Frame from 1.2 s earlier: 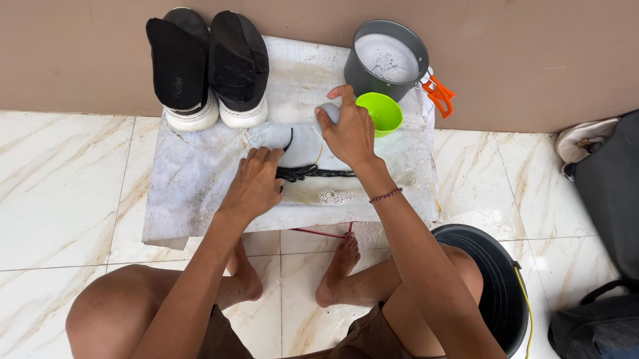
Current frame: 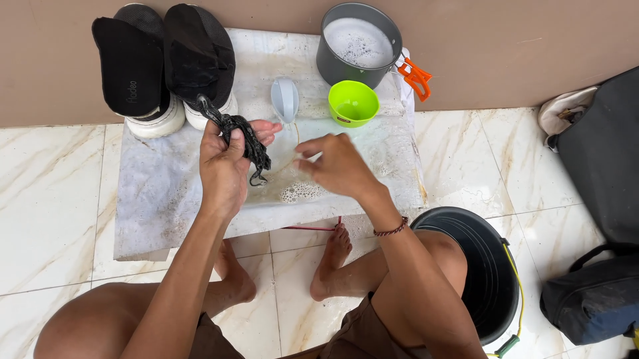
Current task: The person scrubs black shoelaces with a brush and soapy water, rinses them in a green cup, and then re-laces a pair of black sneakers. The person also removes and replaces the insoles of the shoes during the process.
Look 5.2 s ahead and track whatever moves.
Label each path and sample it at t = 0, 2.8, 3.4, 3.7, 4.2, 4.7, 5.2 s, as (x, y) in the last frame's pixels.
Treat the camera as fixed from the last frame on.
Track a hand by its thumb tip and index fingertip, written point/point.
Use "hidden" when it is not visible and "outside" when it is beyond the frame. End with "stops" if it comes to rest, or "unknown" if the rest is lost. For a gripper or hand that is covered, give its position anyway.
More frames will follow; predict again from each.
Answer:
bunch of black shoelaces: (243, 138) (209, 168) (274, 141) (258, 127) (258, 147) (298, 154) (284, 166)
green plastic cup: (352, 104) (453, 253) (423, 164) (350, 151) (316, 158) (295, 164) (295, 164)
left hand: (238, 125)/(241, 121) (216, 169)/(203, 183) (272, 143)/(277, 137) (255, 130)/(263, 125) (246, 104)/(261, 129) (296, 165)/(298, 142) (260, 160)/(271, 153)
right hand: (299, 164)/(293, 152) (477, 256)/(468, 261) (450, 154)/(439, 162) (370, 134)/(359, 135) (325, 134)/(318, 125) (329, 158)/(311, 139) (294, 170)/(284, 162)

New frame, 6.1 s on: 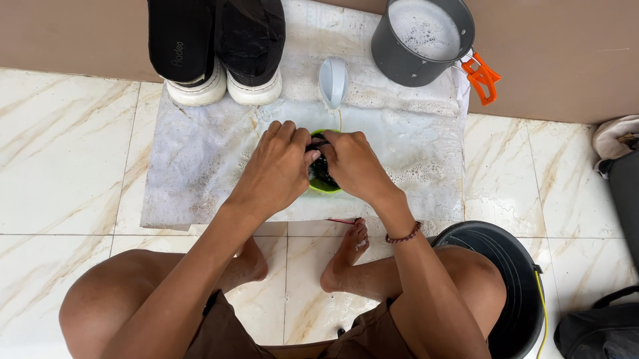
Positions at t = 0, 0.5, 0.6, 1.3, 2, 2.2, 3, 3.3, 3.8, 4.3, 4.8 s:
bunch of black shoelaces: (321, 165) (340, 155) (337, 151) (331, 164) (341, 159) (337, 161) (332, 164) (333, 147) (328, 157) (316, 163) (333, 144)
left hand: (309, 155)/(304, 151) (305, 171)/(314, 170) (303, 170)/(318, 162) (305, 170)/(333, 159) (321, 187)/(335, 165) (316, 169)/(330, 155) (342, 149)/(340, 164) (318, 156)/(328, 109) (303, 148)/(317, 128) (298, 140)/(314, 129) (315, 114)/(327, 120)
right hand: (330, 152)/(317, 143) (349, 167)/(329, 140) (348, 176)/(326, 146) (333, 180)/(321, 151) (358, 162)/(337, 139) (354, 156)/(339, 131) (320, 159)/(323, 158) (356, 141)/(342, 136) (337, 179)/(327, 119) (321, 176)/(314, 159) (327, 140)/(330, 120)

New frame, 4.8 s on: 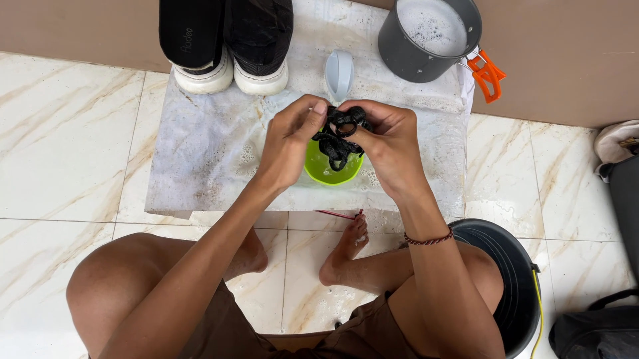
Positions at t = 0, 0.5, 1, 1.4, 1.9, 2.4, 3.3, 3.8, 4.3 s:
bunch of black shoelaces: (338, 135) (320, 152) (339, 139) (357, 128) (375, 149) (368, 138) (315, 150) (298, 131) (283, 120)
green plastic cup: (332, 158) (332, 158) (332, 158) (332, 158) (332, 158) (332, 158) (331, 155) (330, 154) (351, 152)
left hand: (321, 104)/(333, 111) (328, 109)/(344, 123) (371, 95)/(363, 143) (370, 102)/(373, 103) (357, 164)/(371, 128) (324, 133)/(336, 101) (309, 110)/(336, 131) (313, 87)/(298, 131) (291, 90)/(281, 115)
right hand: (332, 130)/(336, 111) (356, 147)/(346, 119) (373, 106)/(342, 112) (375, 116)/(336, 109) (397, 101)/(376, 151) (385, 78)/(375, 132) (321, 137)/(305, 92) (339, 158)/(342, 147) (378, 141)/(366, 131)

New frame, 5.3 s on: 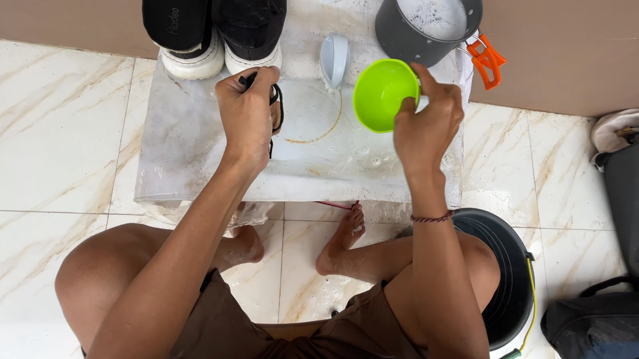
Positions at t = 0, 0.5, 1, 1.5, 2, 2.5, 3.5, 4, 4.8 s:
bunch of black shoelaces: (266, 98) (267, 96) (262, 93) (252, 85) (260, 83) (253, 86) (253, 83) (251, 80) (304, 105)
green plastic cup: (386, 95) (397, 74) stops
left hand: (276, 74)/(251, 103) (276, 74)/(275, 103) (271, 69)/(271, 99) (262, 62)/(235, 95) (269, 61)/(245, 97) (263, 60)/(238, 95) (261, 58)/(237, 93) (262, 53)/(240, 91) (311, 81)/(321, 114)
right hand: (416, 103)/(420, 61) (369, 116)/(386, 90) (333, 132)/(340, 109) (359, 137)/(358, 115) (229, 172)/(239, 121) (370, 138)/(361, 133) (428, 143)/(447, 135) (216, 168)/(251, 124) (373, 132)/(353, 122)

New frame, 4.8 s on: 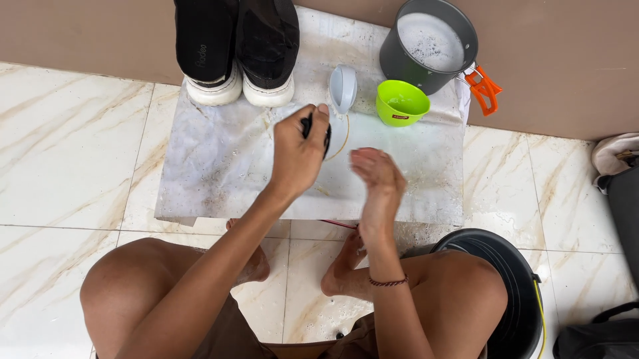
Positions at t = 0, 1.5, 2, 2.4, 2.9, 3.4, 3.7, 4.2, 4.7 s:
bunch of black shoelaces: (316, 130) (357, 135) hidden hidden hidden hidden hidden (424, 116) (453, 137)
black sneaker with white sole: (212, 50) (212, 50) (191, 25) (190, 32) (209, 64) (207, 73) (208, 77) (220, 101) (235, 104)
black sneaker with white sole: (269, 52) (269, 52) (250, 36) (257, 43) (289, 121) (286, 125) (286, 125) (286, 125) (294, 125)
black insole with printed logo: (205, 38) (205, 38) (194, 13) (205, 20) (221, 59) (236, 78) (245, 79) (242, 122) (252, 130)
wrinkled black insole: (268, 37) (268, 37) (236, 17) (250, 22) (294, 104) (267, 127) (267, 130) (370, 127) (425, 128)
left hand: (322, 108)/(331, 138) (232, 72)/(242, 59) (225, 82)/(211, 54) (192, 87)/(202, 72) (211, 112)/(224, 104) (225, 108)/(220, 99) (254, 105)/(215, 72) (266, 148)/(229, 120) (256, 131)/(245, 108)
right hand: (379, 154)/(360, 145) (353, 111)/(345, 131) (247, 84)/(265, 46) (262, 74)/(274, 68) (280, 160)/(294, 154) (284, 114)/(277, 89) (282, 111)/(275, 98) (394, 101)/(391, 103) (426, 89)/(425, 95)

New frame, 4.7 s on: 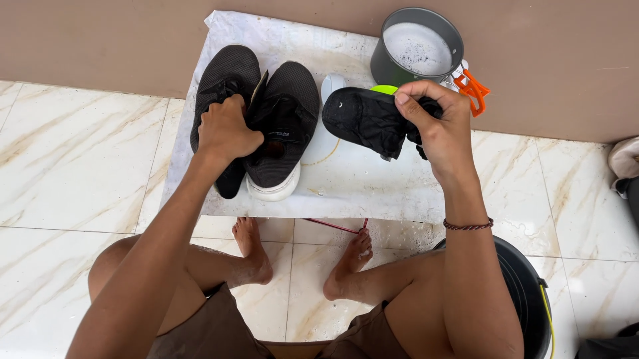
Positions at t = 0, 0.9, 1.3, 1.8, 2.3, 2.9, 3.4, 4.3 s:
bunch of black shoelaces: (424, 135) (457, 138) (417, 152) (376, 148) (312, 147) (305, 149) (341, 117) hidden
black sneaker with white sole: (224, 110) (294, 119) (317, 159) (308, 159) stops
black sneaker with white sole: (283, 130) (238, 161) (256, 168) (256, 161) (252, 154) (255, 160) (253, 161) (258, 181)
black insole with printed logo: (245, 135) (244, 131) (281, 137) (279, 125) (279, 125) (279, 125) (304, 97) (253, 107)
wrinkled black insole: (371, 120) (443, 95) (387, 121) (337, 125) (325, 129) (325, 131) (339, 178) (326, 116)
left hand: (250, 136)/(241, 116) (211, 103)/(259, 96) (276, 133)/(297, 132) (260, 140)/(258, 132) (272, 184)/(284, 157) (263, 166)/(256, 149) (232, 167)/(238, 136) (247, 140)/(237, 135)
right hand: (397, 91)/(396, 96) (467, 81)/(463, 88) (407, 86)/(403, 109) (352, 96)/(352, 100) (284, 136)/(291, 141) (295, 145)/(297, 141) (319, 106)/(316, 105) (273, 140)/(282, 137)

